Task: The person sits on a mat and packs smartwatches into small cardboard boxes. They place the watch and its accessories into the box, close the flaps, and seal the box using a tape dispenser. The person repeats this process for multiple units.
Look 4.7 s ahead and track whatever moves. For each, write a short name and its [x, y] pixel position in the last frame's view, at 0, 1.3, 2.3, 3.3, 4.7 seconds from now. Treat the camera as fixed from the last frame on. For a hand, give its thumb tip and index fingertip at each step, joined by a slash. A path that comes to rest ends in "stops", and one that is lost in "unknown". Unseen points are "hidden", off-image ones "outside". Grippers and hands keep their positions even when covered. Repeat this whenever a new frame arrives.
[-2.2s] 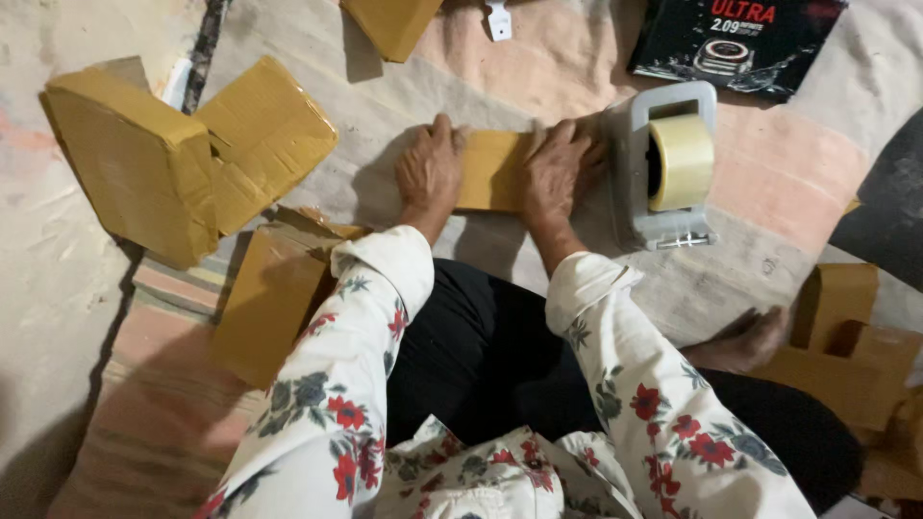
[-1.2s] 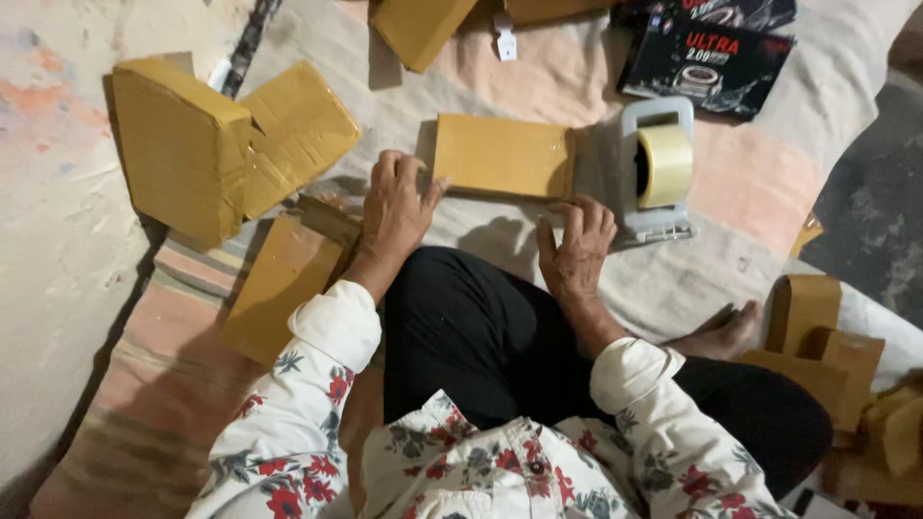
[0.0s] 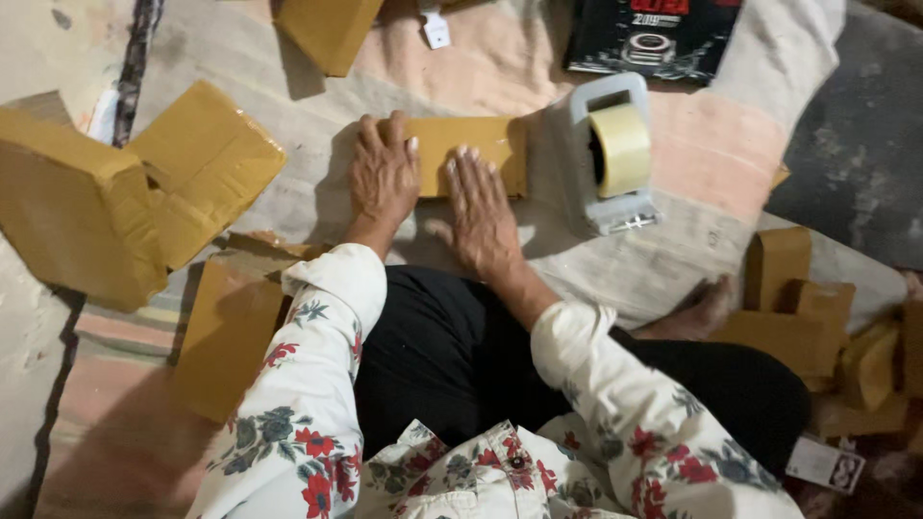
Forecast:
small brown cardboard box: [459, 156] [439, 149] [439, 149] [435, 117] [467, 378]
strip of clear tape: hidden [623, 222] [615, 226] [589, 261] [488, 373]
left hand: [415, 140]/[400, 112] [597, 232]/[579, 194] [597, 231]/[619, 162] [496, 143]/[492, 66] [480, 400]/[442, 398]
right hand: [430, 226]/[453, 160] [628, 222]/[626, 237] [617, 235]/[617, 249] [602, 267]/[591, 274] [507, 387]/[511, 402]

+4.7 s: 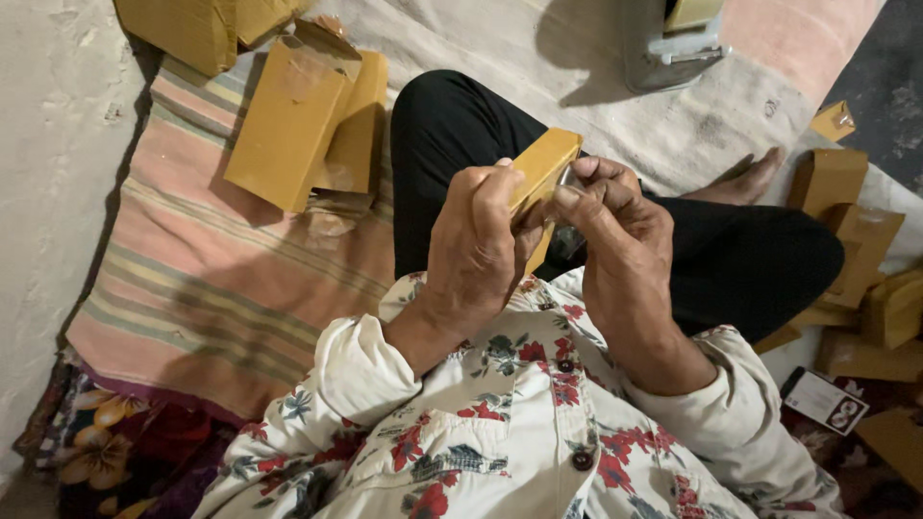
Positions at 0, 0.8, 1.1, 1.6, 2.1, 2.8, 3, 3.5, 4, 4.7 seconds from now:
small brown cardboard box: [531, 190] [562, 226] [560, 234] [519, 232] [529, 232] [486, 181] [520, 46] [550, 20] [544, 40] [552, 20]
strip of clear tape: [557, 183] hidden hidden hidden [517, 237] hidden hidden hidden hidden hidden
left hand: [542, 209]/[517, 169] [555, 259]/[564, 212] [547, 285]/[567, 222] [529, 244]/[527, 190] [531, 274]/[513, 184] [502, 139]/[443, 103] outside/[438, 2] outside outside outside
right hand: [573, 200]/[574, 217] [557, 242]/[586, 254] [554, 259]/[585, 253] [539, 289]/[546, 293] [504, 210]/[532, 175] [518, 187]/[546, 166] [630, 66]/[631, 60] [598, 30]/[637, 9] outside outside

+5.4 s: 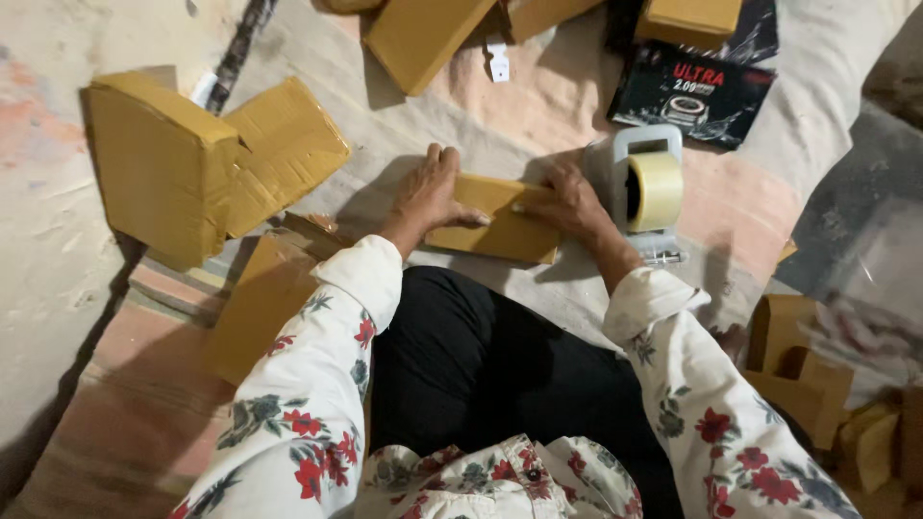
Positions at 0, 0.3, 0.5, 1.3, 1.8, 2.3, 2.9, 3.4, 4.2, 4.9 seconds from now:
small brown cardboard box: [493, 218] [506, 163] [485, 150] [510, 188] [510, 188] [506, 180] [501, 188] [507, 187] [502, 219] [438, 321]
left hand: [487, 218]/[453, 157] [471, 209]/[434, 171] [437, 152]/[396, 122] [505, 156]/[477, 145] [502, 161]/[475, 145] [502, 161]/[475, 145] [486, 231]/[483, 141] [480, 227]/[488, 142] [480, 187]/[438, 140] [430, 316]/[403, 277]
right hand: [519, 206]/[543, 178] [516, 229]/[547, 199] [522, 192]/[558, 163] [528, 154]/[552, 157] [514, 162]/[546, 148] [517, 156]/[542, 150] [508, 163]/[541, 157] [507, 231]/[518, 145] [536, 205]/[546, 187] [483, 374]/[488, 350]

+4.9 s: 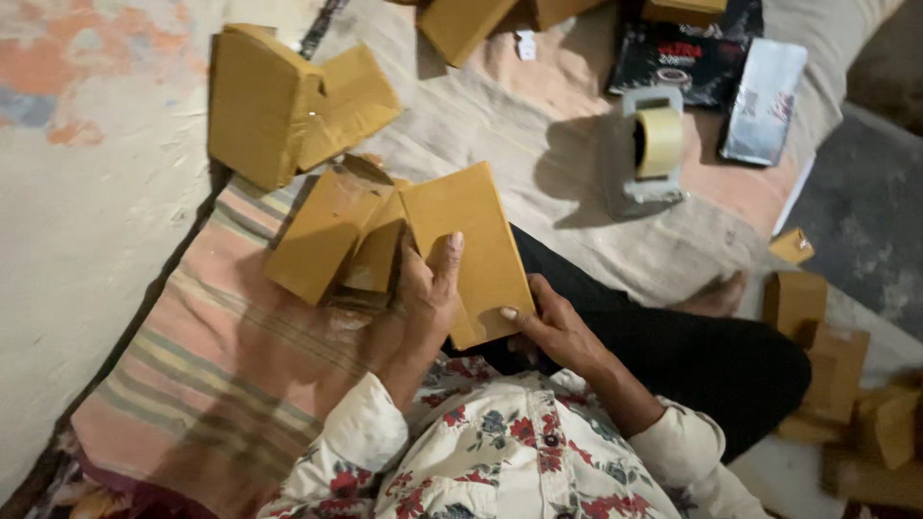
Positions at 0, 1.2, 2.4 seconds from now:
left hand: [462, 241]/[437, 219] [501, 254]/[495, 252] [500, 245]/[489, 253]
right hand: [505, 308]/[509, 295] [760, 198]/[736, 203] outside

